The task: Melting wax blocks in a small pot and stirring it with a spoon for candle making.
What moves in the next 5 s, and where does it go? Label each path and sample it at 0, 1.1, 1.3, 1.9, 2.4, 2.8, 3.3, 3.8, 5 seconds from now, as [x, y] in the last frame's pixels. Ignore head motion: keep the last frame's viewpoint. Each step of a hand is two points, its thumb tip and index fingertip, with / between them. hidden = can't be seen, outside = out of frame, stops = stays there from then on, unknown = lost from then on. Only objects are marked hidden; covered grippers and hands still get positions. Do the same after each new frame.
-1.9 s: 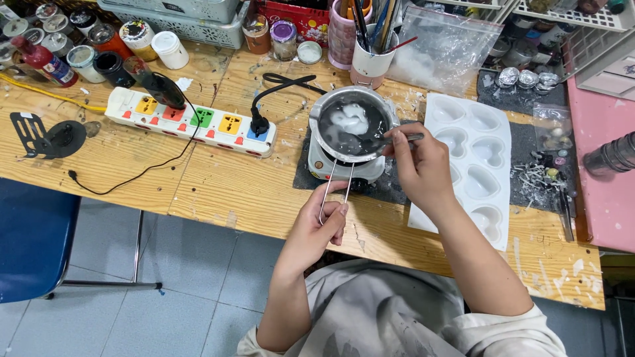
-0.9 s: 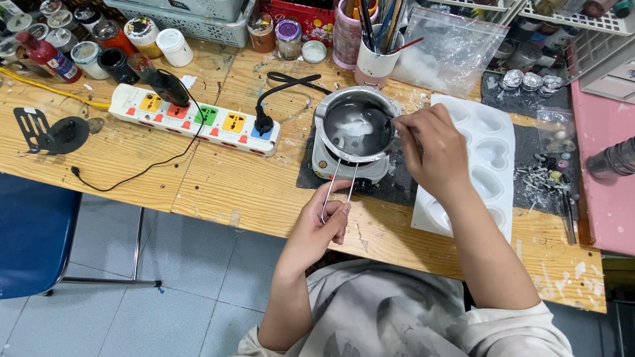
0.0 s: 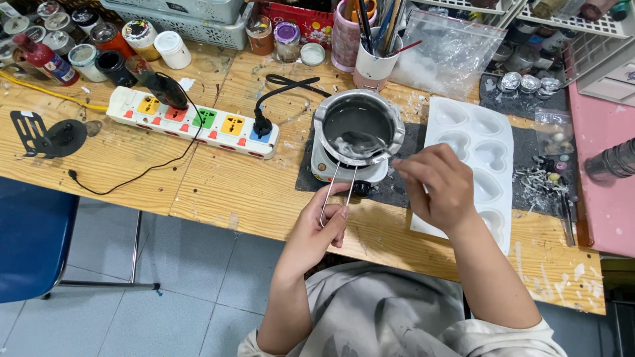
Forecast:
metal spoon: [385, 154] [386, 134] [393, 136] [394, 147] [388, 148] [386, 152] [393, 154] [399, 146] [407, 150]
right hand: [407, 161]/[404, 163] [404, 125]/[397, 126] [417, 127]/[406, 132] [404, 140]/[396, 142] [419, 143]/[407, 144] [417, 153]/[407, 153] [422, 156]/[415, 157] [434, 137]/[421, 142] [447, 141]/[433, 146]

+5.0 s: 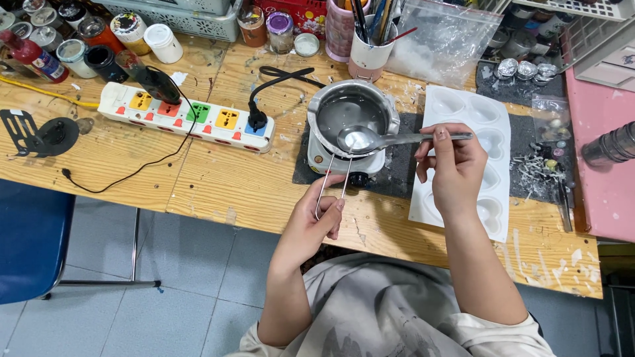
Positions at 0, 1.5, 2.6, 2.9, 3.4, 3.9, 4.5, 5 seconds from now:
metal spoon: [401, 139] [607, 173] [384, 141] [386, 139] [386, 143] [383, 146] [378, 149] [377, 149]
right hand: [442, 129]/[428, 134] outside/[634, 190] [408, 131]/[396, 135] [419, 133]/[407, 136] [419, 147]/[409, 143] [411, 153]/[404, 152] [400, 161]/[398, 160] [399, 163]/[396, 162]

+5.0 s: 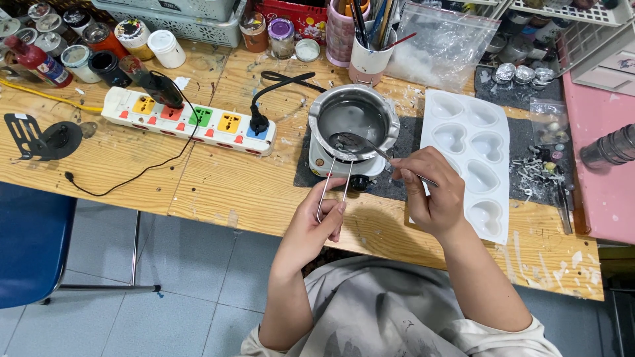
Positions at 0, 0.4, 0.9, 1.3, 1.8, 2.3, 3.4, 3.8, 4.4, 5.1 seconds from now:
metal spoon: [380, 152] [380, 152] [380, 152] [395, 139] [422, 140] [583, 184] [381, 143] stops
right hand: [402, 166]/[398, 164] [401, 166]/[399, 165] [402, 166]/[399, 164] [430, 130]/[417, 134] [466, 134]/[451, 137] [631, 193]/[620, 192] [389, 148]/[384, 143] [413, 142]/[394, 143] [425, 152]/[405, 147] [415, 159]/[400, 155]

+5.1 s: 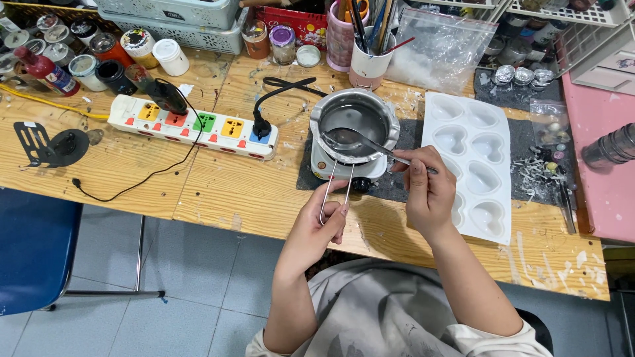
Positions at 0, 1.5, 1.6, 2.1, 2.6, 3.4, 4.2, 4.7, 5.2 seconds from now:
metal spoon: [380, 149] [586, 186] [598, 192] [488, 140] [377, 150] [381, 146] [390, 139] [404, 137] [390, 134]
right hand: [414, 160]/[399, 156] [612, 210]/[599, 204] [608, 209]/[601, 204] [543, 163]/[524, 159] [389, 158]/[383, 152] [417, 141]/[400, 140] [413, 127]/[399, 132] [431, 128]/[416, 131] [407, 134]/[400, 134]

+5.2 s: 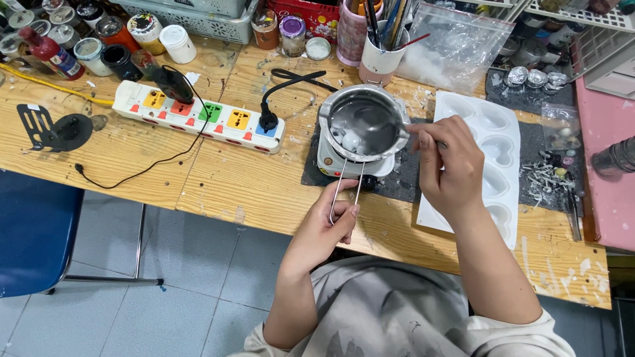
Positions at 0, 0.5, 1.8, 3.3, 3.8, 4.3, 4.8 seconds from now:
metal spoon: [403, 130] [408, 134] [394, 145] [378, 139] [398, 141] [402, 134] [396, 144]
left hand: [358, 210]/[359, 185] [359, 211]/[358, 185] [358, 212]/[358, 185] [351, 211]/[353, 184] [337, 210]/[338, 181] [327, 208]/[329, 180] [325, 208]/[327, 180]
right hand: [420, 130]/[413, 131] [420, 127]/[411, 130] [403, 139]/[395, 142] [401, 137]/[391, 137] [436, 131]/[417, 136] [441, 125]/[424, 130] [428, 134]/[411, 141]

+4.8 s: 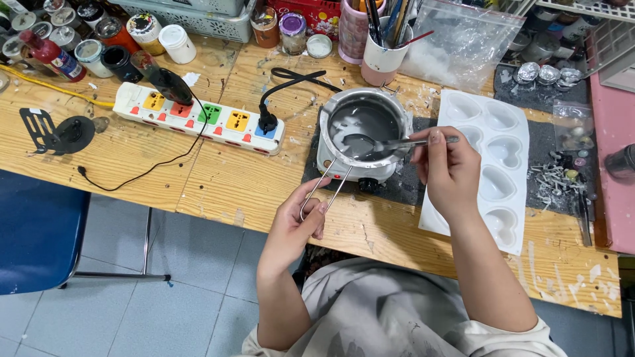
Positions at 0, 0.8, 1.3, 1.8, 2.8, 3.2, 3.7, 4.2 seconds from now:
right hand: [432, 134]/[414, 141] [449, 127]/[431, 137] [454, 129]/[432, 136] [458, 131]/[437, 135] [419, 156]/[409, 145] [425, 165]/[407, 145] [593, 210]/[617, 208] [581, 221]/[593, 227]

